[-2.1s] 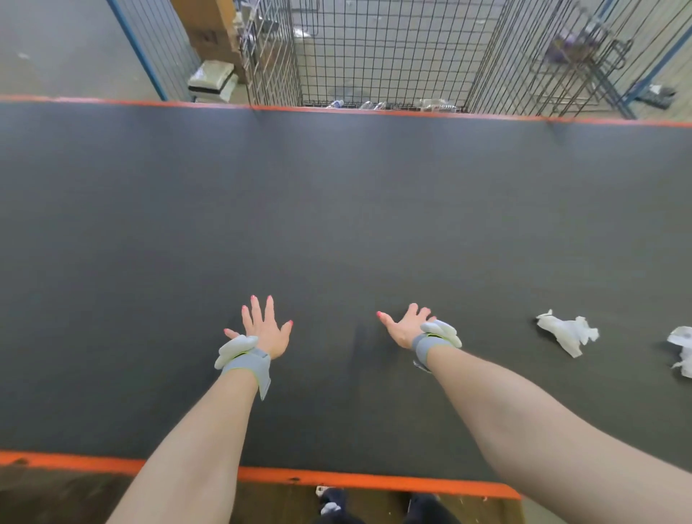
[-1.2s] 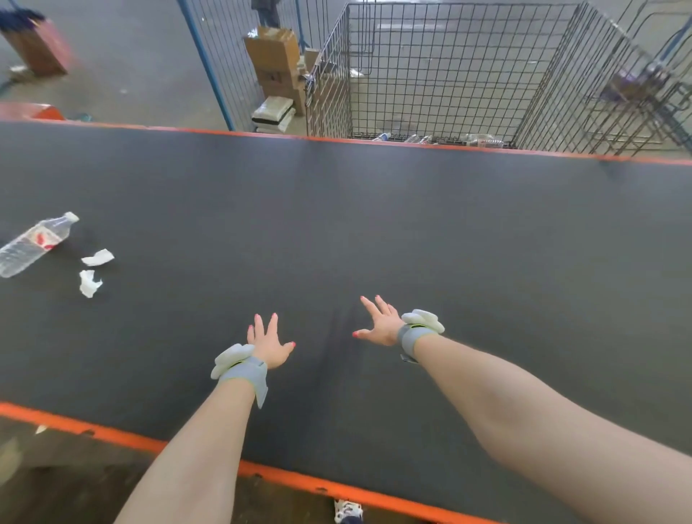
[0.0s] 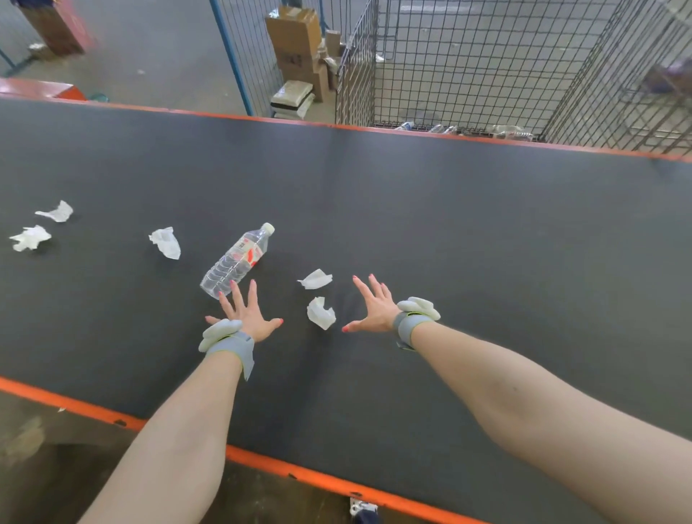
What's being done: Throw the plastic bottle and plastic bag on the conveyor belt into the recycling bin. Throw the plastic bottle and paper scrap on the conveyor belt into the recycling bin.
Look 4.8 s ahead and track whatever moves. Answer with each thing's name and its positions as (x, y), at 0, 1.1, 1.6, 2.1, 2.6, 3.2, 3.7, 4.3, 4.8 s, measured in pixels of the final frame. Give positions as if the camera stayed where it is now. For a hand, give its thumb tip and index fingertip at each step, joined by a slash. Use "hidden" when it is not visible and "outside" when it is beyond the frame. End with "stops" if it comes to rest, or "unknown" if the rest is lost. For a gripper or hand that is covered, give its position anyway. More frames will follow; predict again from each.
clear water bottle with red and white label: (237, 261) (287, 236) (245, 252) (243, 265) (224, 254) (279, 253) (396, 182) hidden hidden
crushed bottle with green label: hidden (120, 195) (120, 195) (120, 195) (120, 195) (349, 245) (469, 148) hidden hidden
left hand: (280, 320)/(249, 281) (296, 266)/(265, 249) (258, 278)/(224, 269) (254, 287)/(223, 281) (235, 278)/(203, 271) (284, 266)/(260, 261) (401, 184)/(391, 193) (443, 164)/(405, 155) (408, 262)/(391, 242)
right hand: (344, 330)/(356, 276) (342, 301)/(342, 276) (308, 291)/(311, 263) (340, 300)/(340, 292) (312, 300)/(319, 268) (331, 284)/(368, 249) (433, 187)/(462, 194) (445, 153)/(469, 150) (438, 272)/(459, 255)

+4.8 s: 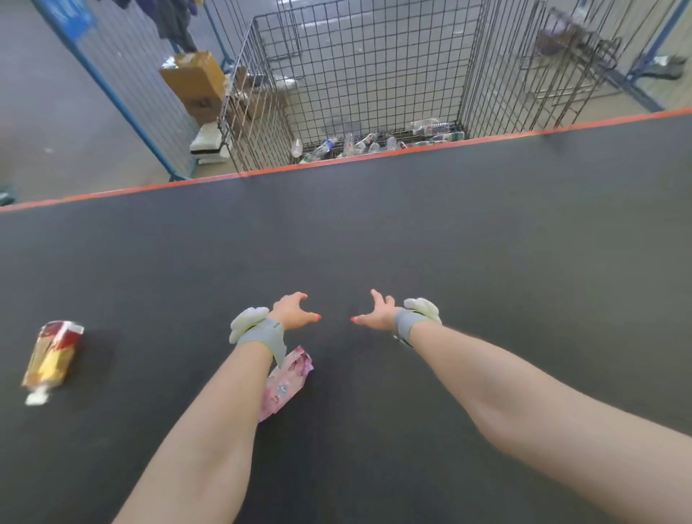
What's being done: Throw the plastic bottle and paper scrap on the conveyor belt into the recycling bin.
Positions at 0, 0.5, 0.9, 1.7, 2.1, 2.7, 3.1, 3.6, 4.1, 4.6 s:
pink plastic wrapper: (285, 382) (368, 401) (443, 358) hidden hidden hidden hidden hidden hidden hidden
bottle with yellow and red label: (52, 359) (52, 359) (215, 337) (311, 124) hidden hidden hidden hidden hidden hidden
small clear bottle with white cap: hidden hidden hidden hidden hidden outside outside outside (213, 377) (291, 159)
left hand: (320, 317)/(303, 296) (301, 368)/(283, 349) (264, 360)/(232, 328) (337, 132)/(319, 148) (346, 195)/(308, 196) (329, 351)/(294, 333) (267, 360)/(238, 344) (233, 369)/(203, 358) (214, 363)/(199, 350) (270, 263)/(255, 256)
right hand: (354, 318)/(376, 290) (370, 408)/(371, 366) (362, 356)/(363, 314) (364, 172)/(377, 144) (351, 195)/(365, 168) (373, 367)/(385, 332) (326, 386)/(338, 342) (303, 375)/(305, 340) (261, 376)/(272, 328) (308, 158)/(341, 151)

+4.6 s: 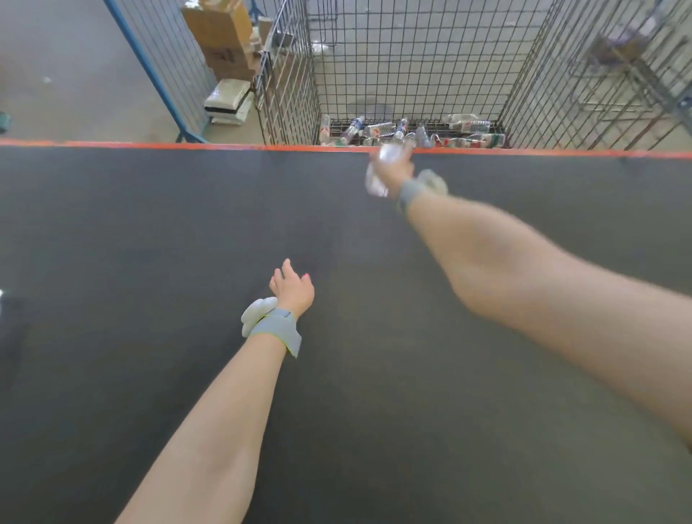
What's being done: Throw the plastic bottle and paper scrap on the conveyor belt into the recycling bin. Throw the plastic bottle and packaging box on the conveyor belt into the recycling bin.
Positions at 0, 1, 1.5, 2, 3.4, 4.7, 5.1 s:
clear bottle with orange-red label: outside outside outside (386, 311) hidden hidden hidden
left hand: (302, 274)/(283, 260) (281, 370)/(259, 343) (255, 403)/(235, 376) (306, 326)/(287, 306) (319, 419)/(286, 389) (220, 453)/(178, 411) (236, 441)/(224, 392)
right hand: (368, 153)/(406, 149) (399, 404)/(426, 363) (309, 406)/(337, 355) (377, 318)/(397, 283) (432, 416)/(462, 381) (338, 420)/(350, 366) (298, 421)/(301, 364)

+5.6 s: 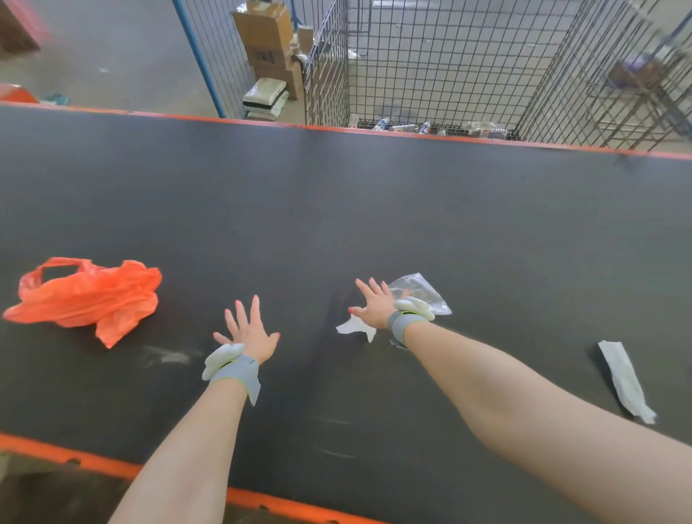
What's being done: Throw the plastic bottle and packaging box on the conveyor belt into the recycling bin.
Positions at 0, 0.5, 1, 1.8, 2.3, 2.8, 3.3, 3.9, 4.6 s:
orange plastic bag: (92, 298) (92, 298) (273, 326) (683, 287) (683, 287) (683, 287) (683, 287) hidden hidden
bottle with yellow and red label: hidden outside outside outside (326, 275) (413, 180) (443, 96) hidden hidden
left hand: (274, 332)/(252, 296) (235, 349)/(198, 304) (302, 359)/(300, 326) (274, 323)/(253, 288) (328, 308)/(312, 264) (416, 188)/(391, 176) (437, 166)/(405, 154) (384, 287)/(359, 260) (313, 323)/(291, 292)
right hand: (350, 306)/(358, 280) (318, 338)/(321, 299) (320, 348)/(318, 320) (352, 318)/(355, 288) (374, 299)/(375, 270) (440, 222)/(451, 200) (438, 166)/(450, 148) (419, 298)/(435, 274) (355, 336)/(366, 295)

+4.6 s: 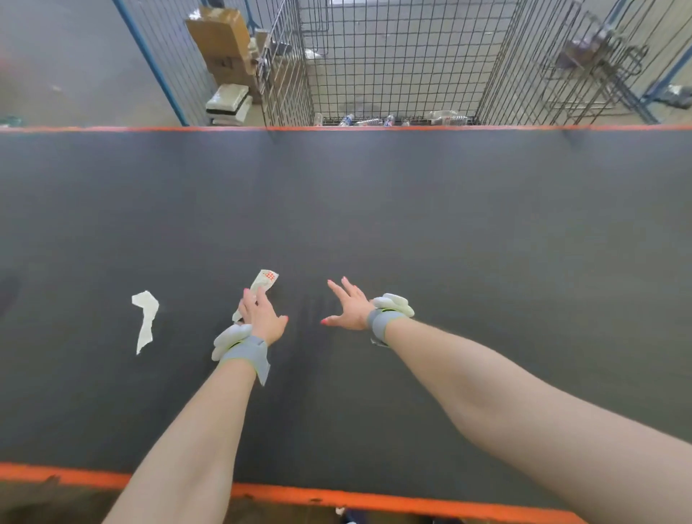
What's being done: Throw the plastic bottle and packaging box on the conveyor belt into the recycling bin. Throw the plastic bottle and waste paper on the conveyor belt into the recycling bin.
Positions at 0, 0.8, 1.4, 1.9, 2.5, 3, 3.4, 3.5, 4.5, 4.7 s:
clear bottle with white and green label: hidden (87, 293) (87, 293) (305, 252) (366, 91) hidden hidden hidden hidden hidden
left hand: (282, 313)/(257, 286) (266, 320)/(241, 299) (243, 322)/(206, 293) (316, 265)/(296, 239) (372, 117)/(338, 112) (350, 220)/(318, 210) (318, 314)/(293, 282) (317, 333)/(292, 305) (255, 347)/(226, 322) (240, 339)/(215, 320)
right hand: (323, 322)/(332, 282) (324, 313)/(333, 289) (312, 315)/(315, 290) (361, 269)/(367, 247) (378, 119)/(392, 112) (378, 203)/(395, 192) (375, 320)/(396, 288) (386, 345)/(406, 308) (345, 348)/(357, 316) (320, 332)/(328, 298)

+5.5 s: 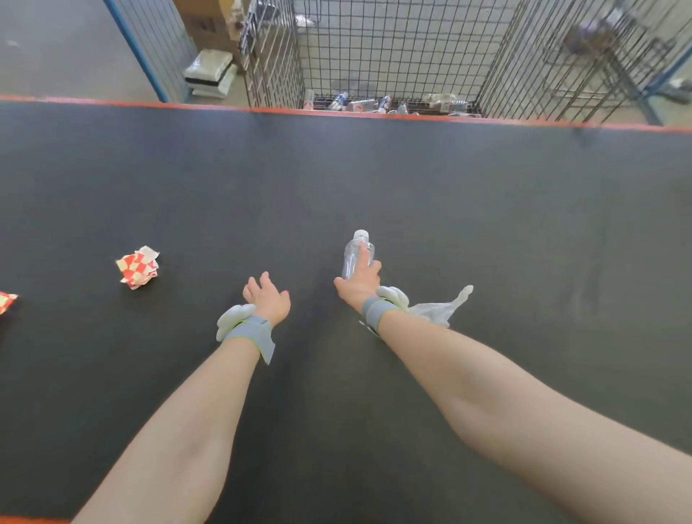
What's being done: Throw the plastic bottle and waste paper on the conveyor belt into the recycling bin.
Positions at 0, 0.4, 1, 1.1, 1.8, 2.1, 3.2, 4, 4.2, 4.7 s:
small clear bottle with white cap: (358, 257) (382, 50) hidden hidden hidden hidden hidden hidden hidden hidden
red checkered paper bag: (7, 303) (7, 303) (7, 303) (206, 334) (342, 339) (404, 330) (404, 330) hidden hidden hidden
crushed clear bottle with red cap: hidden hidden hidden outside outside outside (367, 299) (380, 85) hidden hidden
left hand: (281, 290)/(261, 273) (323, 199)/(302, 186) (282, 311)/(263, 279) (265, 339)/(248, 307) (304, 348)/(299, 314) (239, 361)/(224, 330) (270, 320)/(261, 288) (323, 224)/(311, 201) (315, 257)/(302, 232) (327, 359)/(310, 335)
right hand: (340, 282)/(362, 245) (358, 79)/(401, 72) (322, 292)/(342, 254) (329, 331)/(340, 287) (332, 361)/(339, 316) (344, 356)/(365, 333) (359, 310)/(367, 268) (359, 163)/(388, 147) (360, 238)/(382, 210) (394, 344)/(416, 296)

